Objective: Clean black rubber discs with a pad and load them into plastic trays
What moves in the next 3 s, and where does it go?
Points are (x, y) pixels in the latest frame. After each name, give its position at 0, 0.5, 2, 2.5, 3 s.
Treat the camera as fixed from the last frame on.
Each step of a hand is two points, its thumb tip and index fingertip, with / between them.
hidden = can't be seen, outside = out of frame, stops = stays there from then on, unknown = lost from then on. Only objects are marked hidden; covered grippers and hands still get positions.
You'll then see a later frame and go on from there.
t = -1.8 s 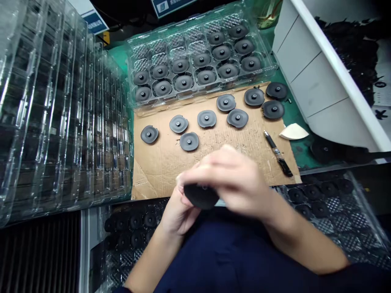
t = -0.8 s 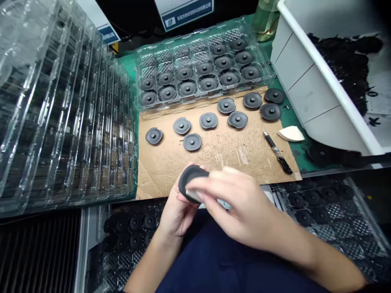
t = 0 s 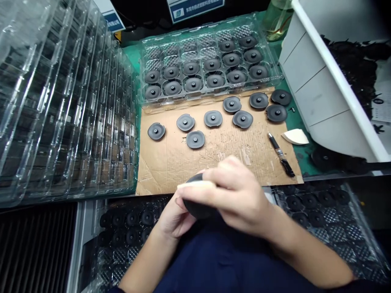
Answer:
black rubber disc: (199, 196) (186, 201) (194, 47) (205, 49) (208, 53)
white triangular pad: (182, 188) (220, 163) stops
left hand: (195, 195)/(206, 183) (160, 201)/(194, 178) (191, 36)/(187, 37) (203, 48)/(201, 37) (191, 106)/(189, 94)
right hand: (211, 181)/(189, 182) (228, 172)/(220, 163) unknown

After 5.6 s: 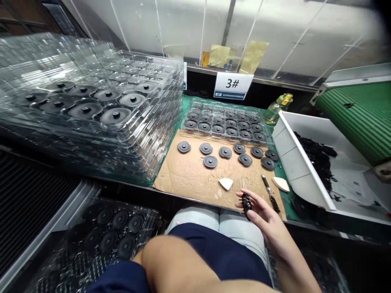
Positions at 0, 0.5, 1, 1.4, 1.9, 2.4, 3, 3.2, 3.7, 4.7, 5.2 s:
black rubber disc: (247, 204) (242, 211) (239, 201) (229, 197) (217, 193) (208, 178) (213, 183) (216, 182) (213, 176) (215, 176) (219, 184)
white triangular pad: (226, 184) (226, 184) (226, 184) (226, 184) (226, 184) (227, 173) (224, 182) (229, 170) (230, 190) (221, 167) (236, 182)
right hand: (247, 208)/(242, 191) (241, 219)/(237, 200) (238, 211)/(235, 194) (240, 202)/(222, 198) (232, 180)/(223, 181) (224, 173)/(220, 169) (225, 178)/(218, 177) (236, 171)/(228, 167) (227, 191)/(226, 182) (230, 167)/(222, 162) (238, 179)/(231, 177)

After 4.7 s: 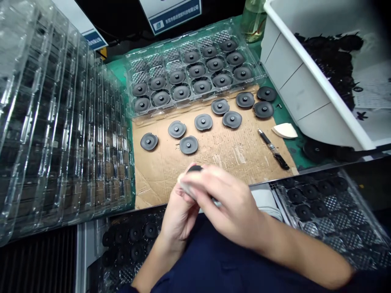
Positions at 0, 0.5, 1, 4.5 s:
black rubber disc: (194, 177) (203, 187) (212, 197) (195, 187)
white triangular pad: (186, 187) (221, 190) (190, 185) (170, 201)
left hand: (201, 187)/(196, 167) (205, 191)/(200, 168) (211, 193)/(217, 184) (191, 189)/(198, 175)
right hand: (200, 183)/(185, 177) (221, 188)/(210, 189) (209, 179)/(191, 185) (195, 188)/(174, 192)

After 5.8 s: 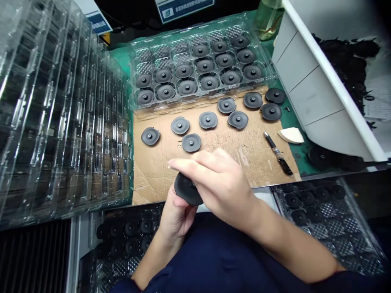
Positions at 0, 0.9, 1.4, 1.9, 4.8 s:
black rubber disc: hidden (188, 184) (192, 188) (191, 185) (186, 192)
white triangular pad: (173, 165) (225, 155) (188, 172) (175, 170) (217, 186)
right hand: (200, 172)/(181, 166) (223, 158)/(219, 150) (194, 173)/(181, 170) (194, 170)/(180, 169) (212, 177)/(203, 176)

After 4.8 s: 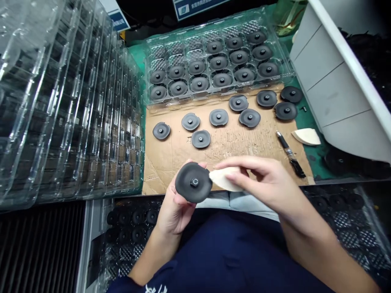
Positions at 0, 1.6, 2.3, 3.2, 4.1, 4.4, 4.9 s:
black rubber disc: (194, 182) (208, 193) (206, 197) (196, 205) (201, 214) (230, 218) (246, 259)
white triangular pad: (225, 178) (189, 176) (196, 173) (186, 211) (235, 165) stops
left hand: (185, 193)/(192, 163) (208, 192)/(212, 175) (204, 205)/(203, 176) (198, 221)/(195, 182) (179, 218)/(204, 189) (241, 245)/(204, 196) outside/(222, 202)
right hand: (220, 170)/(211, 168) (218, 169)/(200, 171) (226, 188)/(208, 185) (200, 247)/(181, 241) (243, 181)/(233, 175) (249, 196)/(239, 194) (262, 280)/(258, 275)

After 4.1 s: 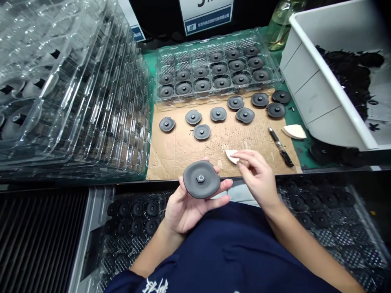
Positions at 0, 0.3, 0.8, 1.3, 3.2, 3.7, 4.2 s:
black rubber disc: (201, 179) (225, 189) (236, 206) (251, 204) (353, 147) hidden hidden
black rubber disc: hidden hidden hidden hidden outside outside (290, 89)
left hand: (184, 175)/(204, 160) (234, 206)/(205, 158) (251, 239)/(218, 159) (264, 238)/(236, 159) unknown
right hand: (238, 163)/(229, 158) (242, 175)/(234, 173) (247, 217)/(245, 213) (266, 215)/(264, 206) (361, 150)/(368, 131) unknown

